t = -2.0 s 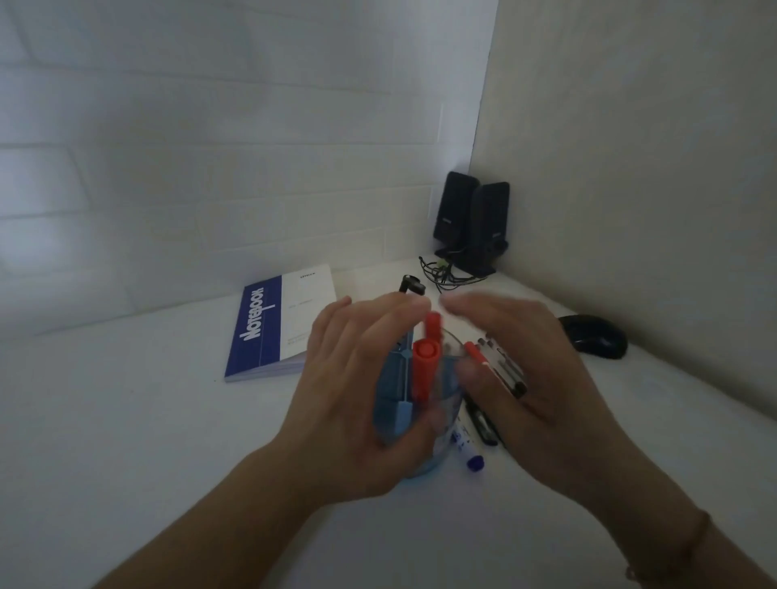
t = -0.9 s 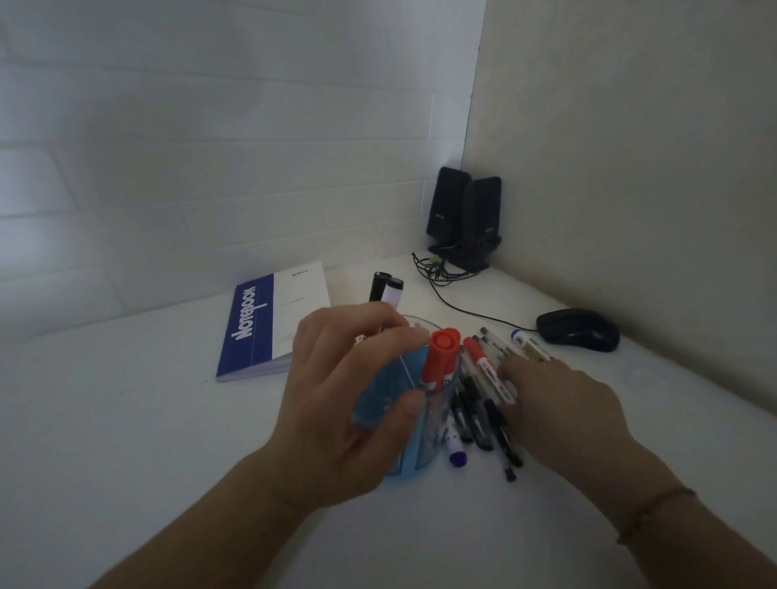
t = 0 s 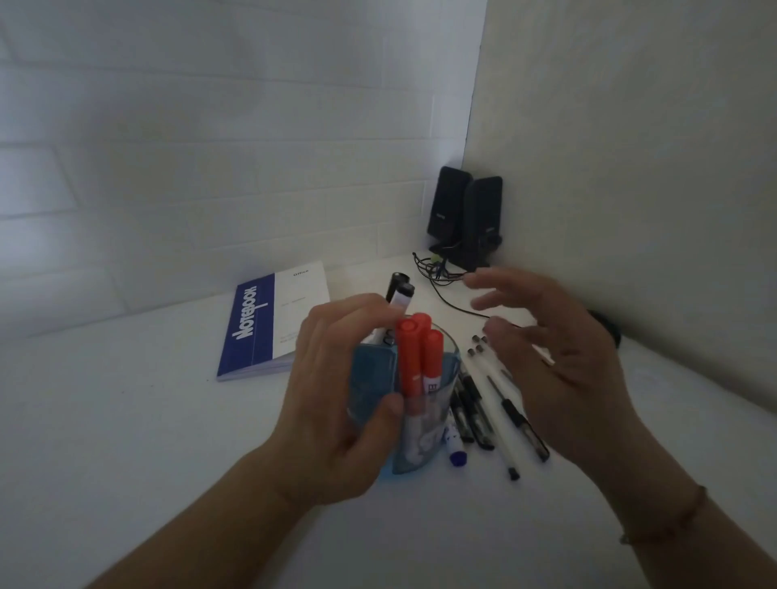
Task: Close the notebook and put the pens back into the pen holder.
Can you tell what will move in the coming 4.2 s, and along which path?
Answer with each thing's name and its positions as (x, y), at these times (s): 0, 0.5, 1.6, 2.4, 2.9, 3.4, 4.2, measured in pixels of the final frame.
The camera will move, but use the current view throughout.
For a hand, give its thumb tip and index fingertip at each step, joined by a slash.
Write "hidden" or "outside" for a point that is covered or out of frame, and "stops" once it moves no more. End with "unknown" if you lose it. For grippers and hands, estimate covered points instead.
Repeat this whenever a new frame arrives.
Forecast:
translucent blue pen holder: (410, 410) (406, 405) (389, 407) (396, 406) stops
marker with large blue cap: (545, 362) (553, 370) (428, 342) (374, 379) stops
slim white marker with blue ends: (453, 438) (453, 438) (453, 438) (451, 433) (440, 409) (422, 368) (368, 282)
left hand: (394, 381)/(399, 305) (384, 360)/(364, 283) (411, 394)/(350, 267) (416, 398)/(372, 292) (425, 389)/(386, 314) (422, 393)/(386, 310) (371, 359)/(357, 284)
right hand: (491, 314)/(475, 273) (571, 380)/(610, 412) (435, 321)/(455, 281) (435, 443)/(482, 434) unknown

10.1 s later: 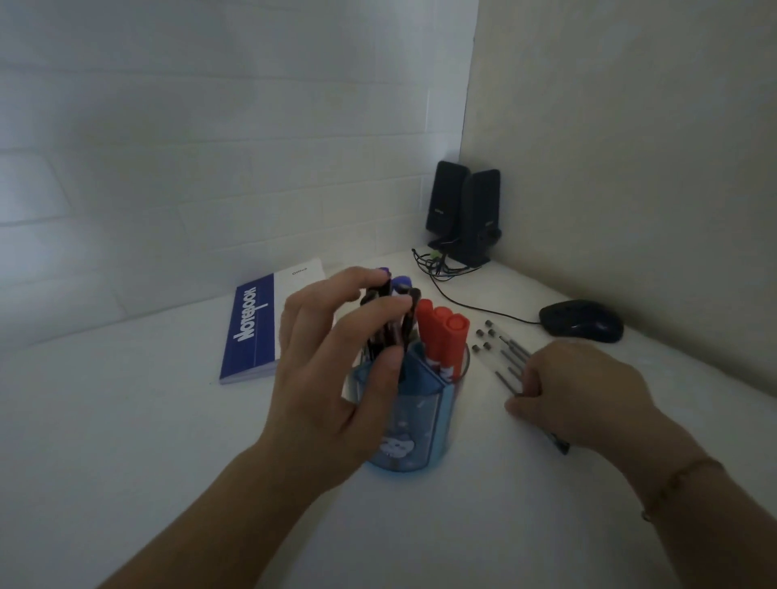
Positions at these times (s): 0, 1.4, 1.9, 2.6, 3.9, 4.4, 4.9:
black gel pen: (516, 391) (488, 335) (457, 356) stops
black gel pen: hidden hidden (545, 371) (621, 196) hidden hidden hidden
left hand: (391, 335)/(393, 292) (405, 353)/(406, 298) (399, 347)/(409, 301) (412, 345)/(393, 295) (433, 359)/(403, 289) unknown
right hand: (502, 396)/(533, 398) (505, 320)/(539, 283) (559, 376)/(579, 399) (689, 247)/(714, 223) (549, 389)/(572, 407) unknown

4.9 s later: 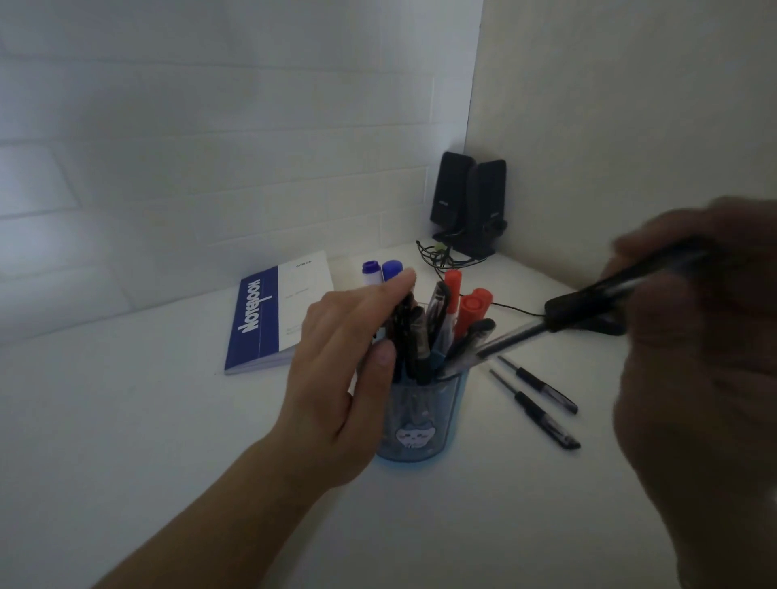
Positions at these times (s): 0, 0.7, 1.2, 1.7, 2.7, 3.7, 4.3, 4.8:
black gel pen: (531, 379) (528, 376) (516, 360) (490, 322) hidden hidden hidden hidden
black gel pen: (527, 403) (527, 403) (527, 403) (527, 403) (598, 236) (516, 300) (465, 282) hidden

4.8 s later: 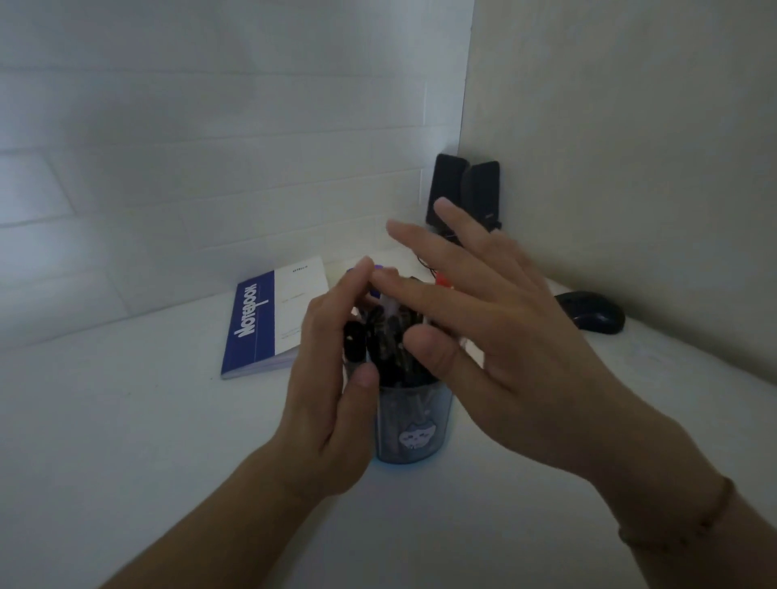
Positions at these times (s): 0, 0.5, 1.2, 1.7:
translucent blue pen holder: (412, 404) (405, 398) (404, 379) (390, 311)
left hand: (375, 340)/(362, 262) (376, 335)/(360, 285) (413, 373)/(352, 268) (379, 332)/(327, 266)
right hand: (411, 314)/(375, 254) (404, 444)/(479, 231) (407, 429)/(422, 313) (380, 340)/(423, 281)

